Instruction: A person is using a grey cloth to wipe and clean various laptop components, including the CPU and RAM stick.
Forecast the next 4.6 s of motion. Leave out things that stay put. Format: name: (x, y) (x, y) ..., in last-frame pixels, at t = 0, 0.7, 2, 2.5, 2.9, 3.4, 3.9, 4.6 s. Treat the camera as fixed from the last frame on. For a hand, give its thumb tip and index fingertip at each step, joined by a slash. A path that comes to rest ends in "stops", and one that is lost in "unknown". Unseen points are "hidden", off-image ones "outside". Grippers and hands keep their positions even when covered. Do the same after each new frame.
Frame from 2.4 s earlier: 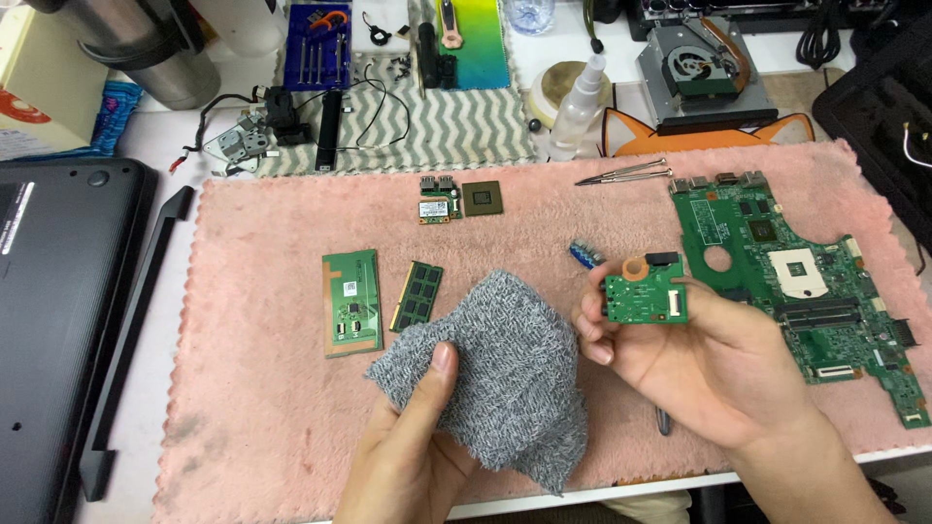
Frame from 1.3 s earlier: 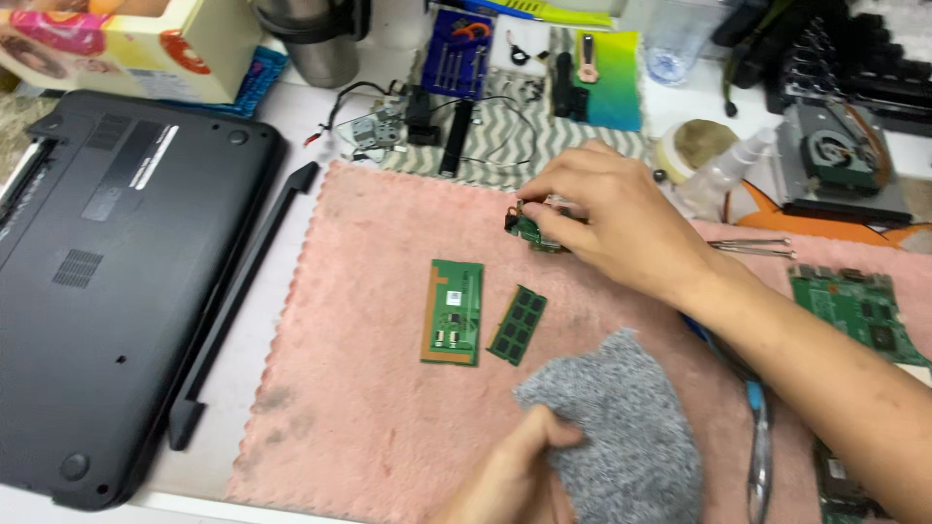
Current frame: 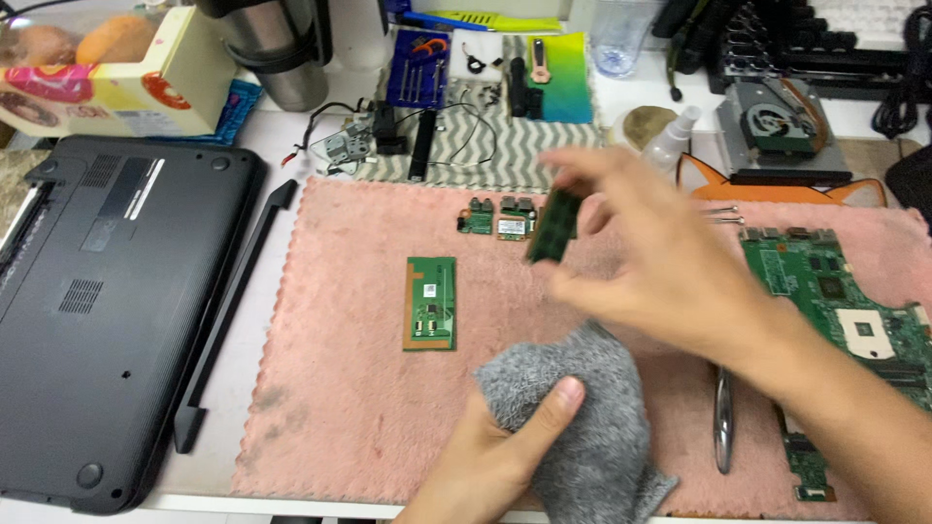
grey cloth: (585, 422) (534, 366) (554, 377) (563, 389) (574, 392) stops
RAM stick: (555, 226) (565, 391) (518, 385) (528, 394) (537, 395) (527, 403) (521, 400) (524, 413)
left hand: (573, 395)/(586, 373) (572, 404)/(561, 326) (561, 393)/(551, 357) (576, 403)/(575, 366) (529, 369)/(534, 361) (524, 372)/(525, 391) (516, 363)/(518, 370) (536, 371)/(537, 355)
right hand: (549, 283)/(539, 168) (545, 431)/(577, 374) (597, 423)/(600, 413) (604, 403)/(588, 402) (616, 414)/(612, 399) (613, 390)/(620, 383) (615, 387)/(613, 366) (612, 363)/(591, 337)

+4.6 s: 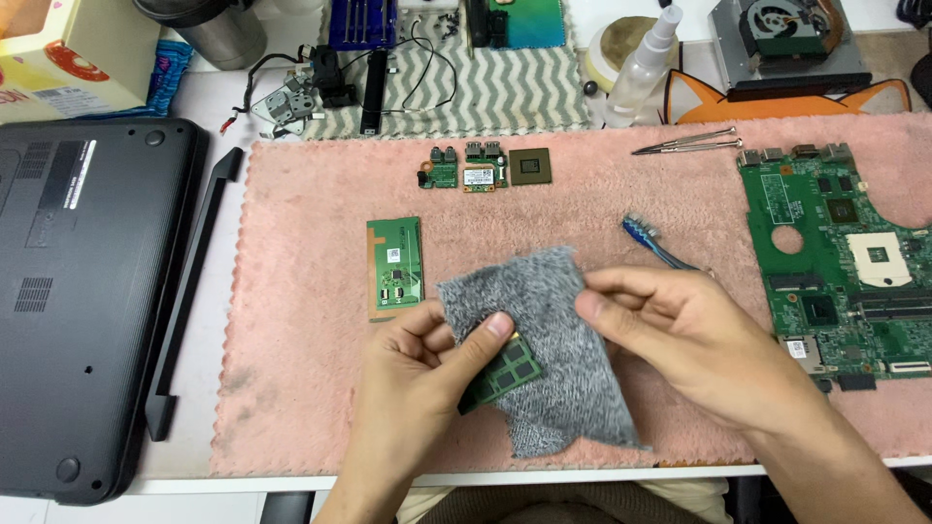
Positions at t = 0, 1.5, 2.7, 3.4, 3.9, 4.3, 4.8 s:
grey cloth: (545, 349) (549, 351) (545, 372) (547, 383) (543, 376) (556, 361) (555, 365)
RAM stick: (499, 374) (496, 325) (498, 343) (500, 355) (502, 356) (514, 337) (551, 311)
left hand: (501, 333)/(504, 315) (538, 402)/(482, 290) (529, 451)/(449, 311) (509, 464)/(449, 337) (521, 478)/(441, 330) (515, 449)/(452, 337) (517, 429)/(482, 376)
right hand: (587, 316)/(569, 288) (598, 353)/(592, 351) (610, 425)/(590, 356) (608, 461)/(592, 385) (570, 316)/(561, 303) (578, 272)/(578, 198) (547, 346)/(530, 305)

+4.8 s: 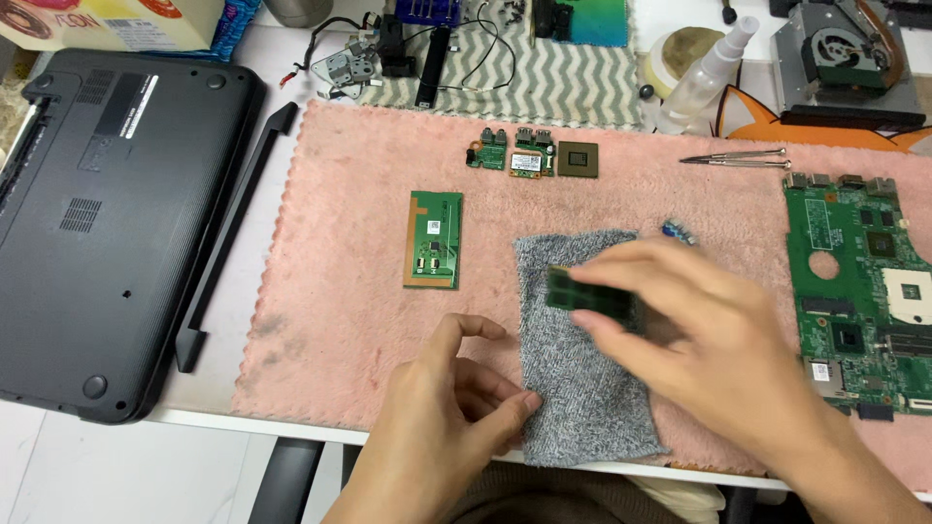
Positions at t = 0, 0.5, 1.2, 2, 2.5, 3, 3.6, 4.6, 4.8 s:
grey cloth: (582, 352) (582, 345) (584, 293) (578, 291) (573, 290) (570, 289) (568, 289) (580, 307) (580, 329)
RAM stick: (590, 297) (584, 319) hidden hidden hidden hidden hidden hidden (590, 358)
left hand: (537, 409)/(509, 354) (539, 463)/(559, 447) (545, 303)/(554, 276) (600, 391)/(574, 328) (598, 395)/(570, 330) (592, 406)/(568, 339) (581, 424)/(564, 351) (563, 389)/(549, 294) (565, 427)/(563, 416)
right hand: (584, 329)/(574, 287) (649, 420)/(621, 402) (600, 325)/(602, 304) (593, 313)/(605, 307) (605, 313)/(597, 327) (566, 316)/(571, 316) (554, 323)/(567, 317) (603, 373)/(605, 346) (616, 448)/(603, 420)

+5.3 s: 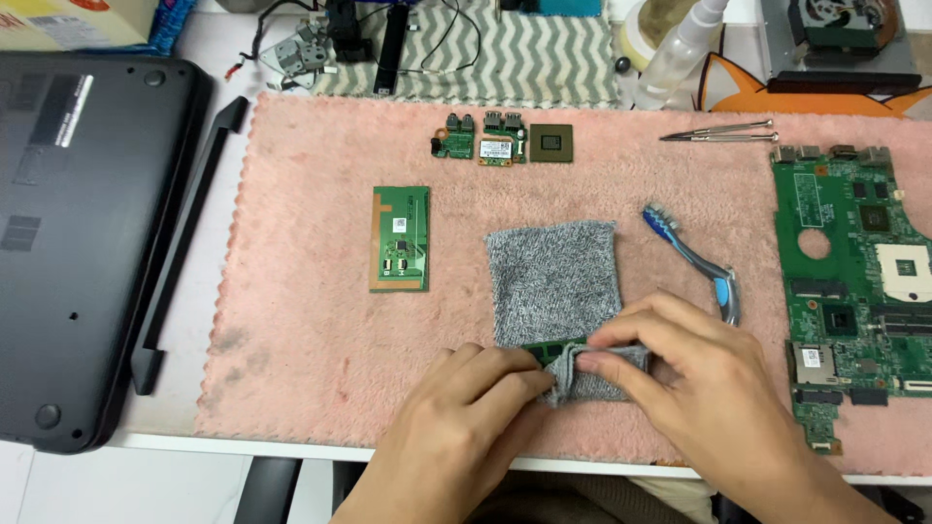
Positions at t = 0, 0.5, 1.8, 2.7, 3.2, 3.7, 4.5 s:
left hand: (539, 409)/(550, 390) (531, 400)/(550, 379) (543, 441)/(543, 388) (435, 379)/(444, 344) (506, 396)/(510, 365) (551, 445)/(538, 411) (558, 438)/(529, 412)
right hand: (587, 370)/(590, 355) (586, 339)/(593, 350) (598, 393)/(591, 389) (586, 373)/(566, 350) (576, 411)/(553, 383) (568, 445)/(584, 444) (581, 450)/(610, 459)

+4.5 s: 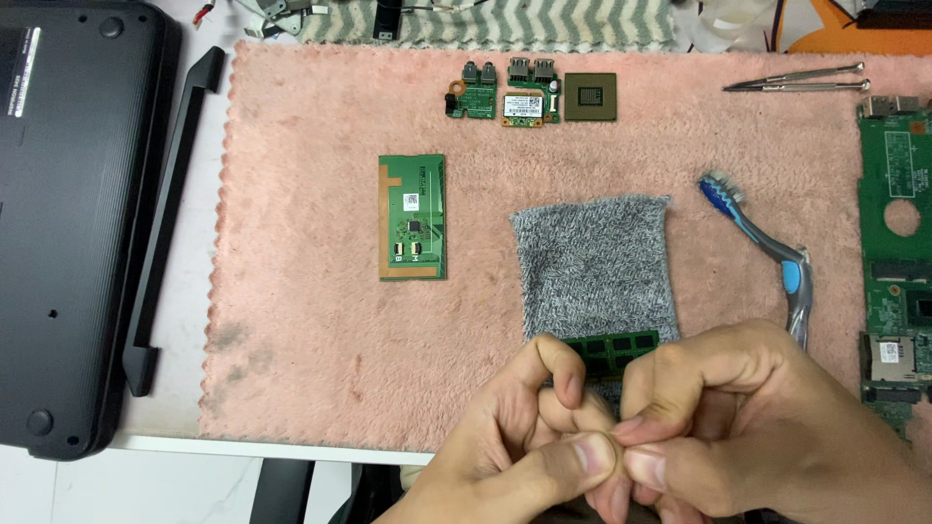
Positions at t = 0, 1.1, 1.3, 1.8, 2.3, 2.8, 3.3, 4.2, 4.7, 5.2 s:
grey cloth: (597, 303) (597, 303) (597, 303) (597, 303) (597, 303) (597, 303) (597, 303) (611, 340) (612, 327) (618, 333)
RAM stick: (609, 354) (615, 357) (614, 358) (646, 217) (387, 67) (394, 85) stops
green touchpad board with copper edge: (412, 217) (412, 217) (412, 217) (412, 217) (412, 217) (412, 217) (490, 208) (598, 327) (603, 325) (607, 350)
left hand: (606, 458)/(568, 423) (614, 483)/(584, 408) (611, 454)/(577, 422) (578, 432)/(582, 408) (525, 391)/(559, 374) unknown
right hand: (624, 459)/(659, 472) (642, 380)/(613, 336) (630, 399)/(600, 348) (663, 261)/(643, 202) (381, 91)/(364, 53) (415, 286)/(367, 154) (497, 305)/(461, 150) (598, 398)/(581, 323) (594, 407)/(579, 338) (595, 427)/(580, 330)

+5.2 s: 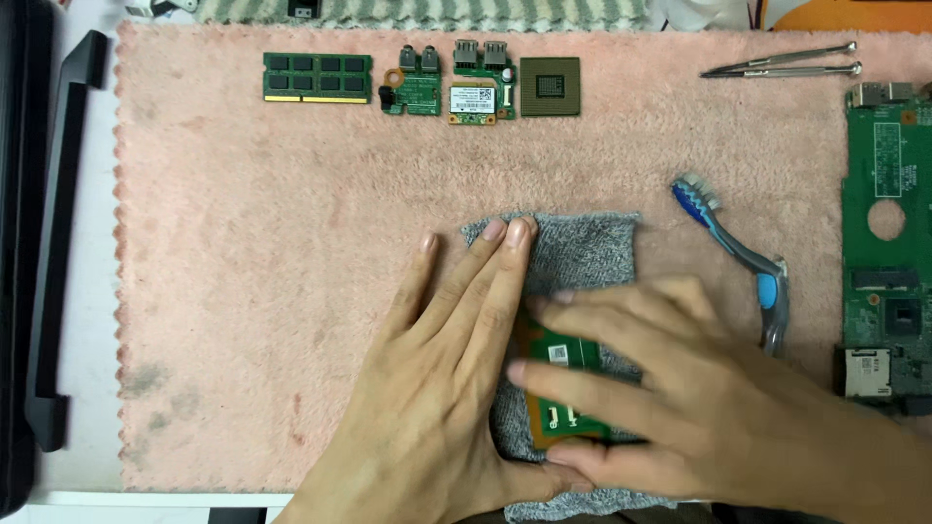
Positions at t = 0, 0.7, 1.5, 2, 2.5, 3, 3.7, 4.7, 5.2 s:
grey cloth: (575, 357) (561, 368) (572, 356) (569, 360) (571, 361) (571, 383) (567, 384) (564, 348) (570, 368)
green touchpad board with copper edge: (565, 374) (575, 331) (554, 376) (556, 380) (568, 372) (583, 357) (587, 436) (648, 406) (644, 403)
left hand: (604, 498)/(527, 253) (600, 494)/(524, 249) (596, 511)/(523, 248) (595, 514)/(523, 249) (594, 513)/(524, 252) outside/(528, 325) outside/(497, 321) (538, 281)/(478, 155) (552, 271)/(535, 275)
right hand: (552, 457)/(531, 363) (556, 429)/(554, 314) (562, 432)/(542, 373) (569, 436)/(552, 398) (568, 430)/(565, 394) (587, 464)/(574, 362) (630, 338)/(594, 307) (611, 491)/(634, 341) (603, 483)/(637, 348)

